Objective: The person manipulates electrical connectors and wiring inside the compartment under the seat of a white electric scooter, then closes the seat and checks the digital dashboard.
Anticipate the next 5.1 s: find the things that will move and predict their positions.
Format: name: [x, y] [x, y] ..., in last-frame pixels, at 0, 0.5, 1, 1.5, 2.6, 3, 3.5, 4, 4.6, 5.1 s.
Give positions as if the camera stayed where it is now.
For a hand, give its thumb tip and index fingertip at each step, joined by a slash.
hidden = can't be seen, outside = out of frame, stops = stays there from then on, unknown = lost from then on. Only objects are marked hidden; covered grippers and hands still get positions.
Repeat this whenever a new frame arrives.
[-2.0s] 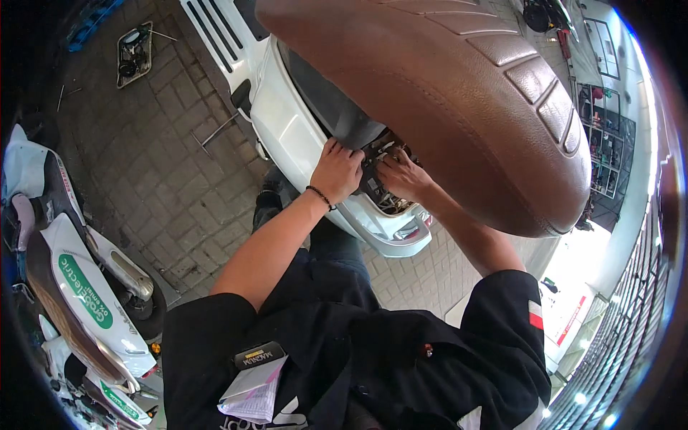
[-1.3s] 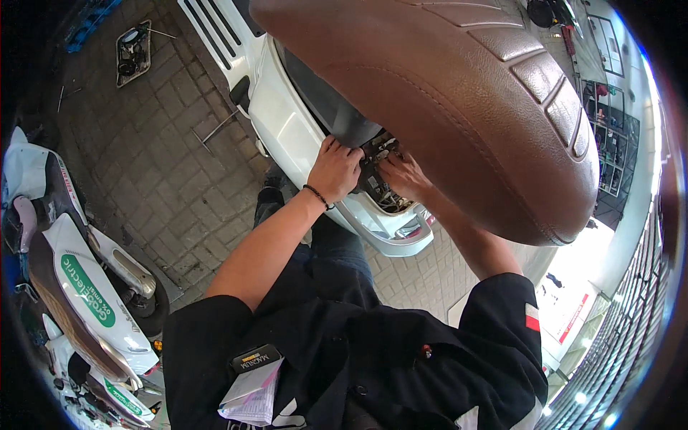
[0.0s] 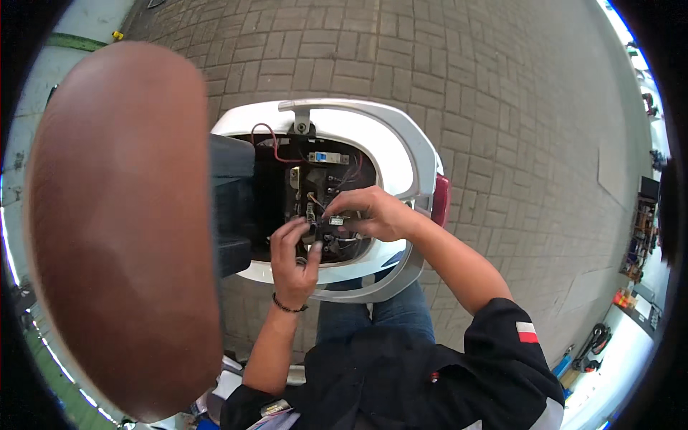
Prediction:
wide white multi-pin connector: [337, 221] [335, 209] [323, 209] [332, 240] [316, 246] [310, 248] [310, 249] [310, 249] [311, 250] hidden
left hand: [316, 244]/[305, 223] [332, 216]/[327, 204] [324, 214]/[316, 205] [326, 239]/[324, 227] [340, 277]/[340, 258] [310, 256]/[299, 245] [312, 262]/[305, 256] stops
right hand: [344, 230]/[328, 215] [342, 218]/[344, 197] [353, 218]/[364, 206] [410, 173]/[417, 142] [362, 245]/[343, 234] [328, 248]/[321, 236] [321, 222]/[303, 212] [330, 212]/[315, 212] [328, 206]/[317, 200] [326, 192]/[317, 191]

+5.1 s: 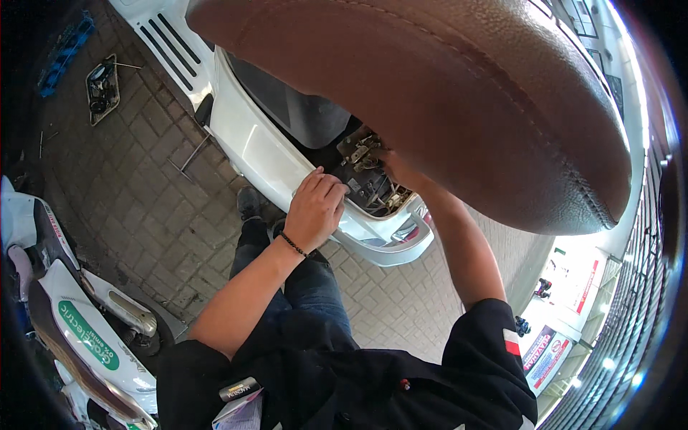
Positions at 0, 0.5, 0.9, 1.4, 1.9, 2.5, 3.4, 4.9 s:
right hand: [390, 156]/[378, 149] [385, 152]/[375, 149] [383, 151]/[374, 149] [384, 154]/[376, 151] [384, 157]/[374, 152] [387, 155]/[376, 150] [439, 155]/[455, 140] [430, 161]/[435, 153]

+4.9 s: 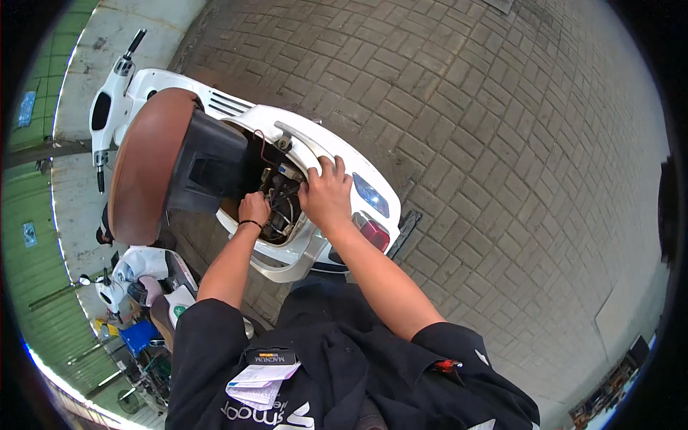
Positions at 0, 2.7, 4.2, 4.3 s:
wide white multi-pin connector: hidden [248, 221] [269, 199] [269, 199]
left hand: [266, 198]/[262, 198] [262, 228]/[249, 213] [268, 204]/[266, 199] [268, 203]/[266, 198]
right hand: [305, 185]/[314, 173] [323, 201]/[323, 181] [314, 190]/[314, 175] [314, 190]/[314, 176]

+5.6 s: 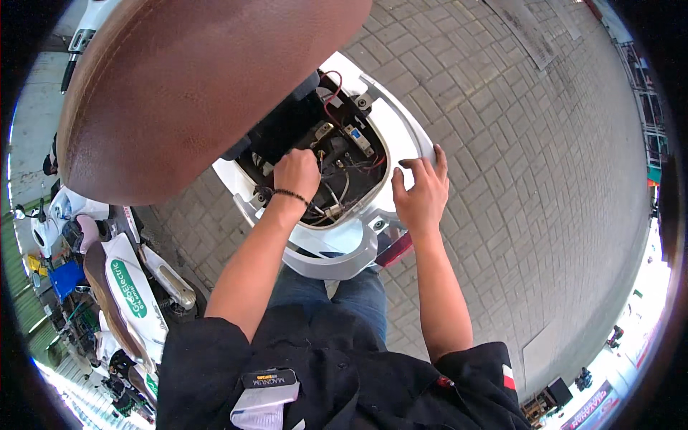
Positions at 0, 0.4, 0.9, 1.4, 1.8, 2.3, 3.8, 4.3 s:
left hand: [309, 162]/[307, 166] [314, 159]/[309, 167] [289, 194]/[294, 180] stops
right hand: [398, 171]/[404, 164] [396, 170]/[403, 164] [329, 154]/[332, 148] [342, 148]/[346, 146] [348, 149]/[346, 134] [354, 155]/[352, 147] [344, 156]/[340, 148] [346, 154]/[342, 143]

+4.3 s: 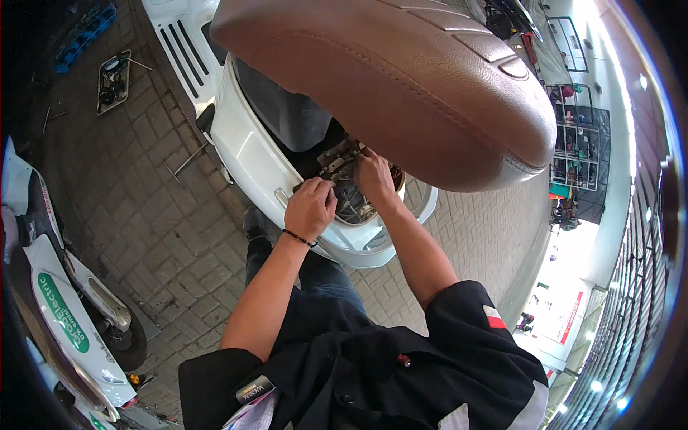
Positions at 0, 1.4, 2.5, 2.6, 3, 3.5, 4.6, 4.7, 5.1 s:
small white wire connector: hidden [388, 223] [377, 190] [348, 163] [333, 158] hidden hidden hidden [347, 170]
left hand: [331, 192]/[331, 185] [378, 229]/[393, 204] [379, 195]/[374, 182] [350, 171]/[345, 151] [340, 163]/[323, 144] [339, 170]/[334, 161] [316, 173]/[313, 170] [321, 181]/[316, 167] [345, 178]/[347, 160]
right hand: [361, 164]/[358, 154] [401, 240]/[404, 225] [390, 243]/[399, 238] [392, 244]/[400, 239] [403, 245]/[409, 242] [393, 237]/[399, 234] [388, 234]/[394, 230] [389, 235]/[394, 231] [394, 244]/[400, 242]

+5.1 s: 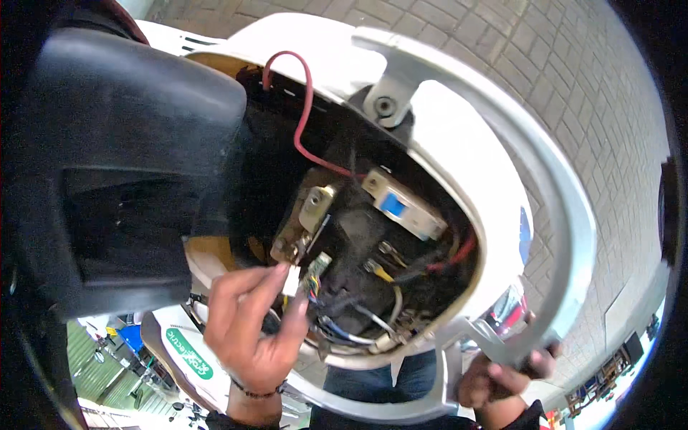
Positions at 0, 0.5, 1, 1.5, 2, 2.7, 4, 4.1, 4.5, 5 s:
small white wire connector: [291, 281] [324, 239] [325, 235] [325, 235] [322, 231] hidden hidden hidden hidden hidden
left hand: [298, 295]/[281, 264] [317, 249]/[314, 232] [322, 247]/[320, 229] [320, 240]/[315, 225] [318, 240]/[314, 225] [314, 234]/[309, 227] [321, 228]/[317, 219] stops
right hand: [468, 365]/[474, 369] [449, 340]/[449, 343] [447, 335]/[446, 345] [444, 332]/[443, 342] [447, 327]/[444, 339] [440, 326]/[438, 338] [448, 318]/[445, 330] stops

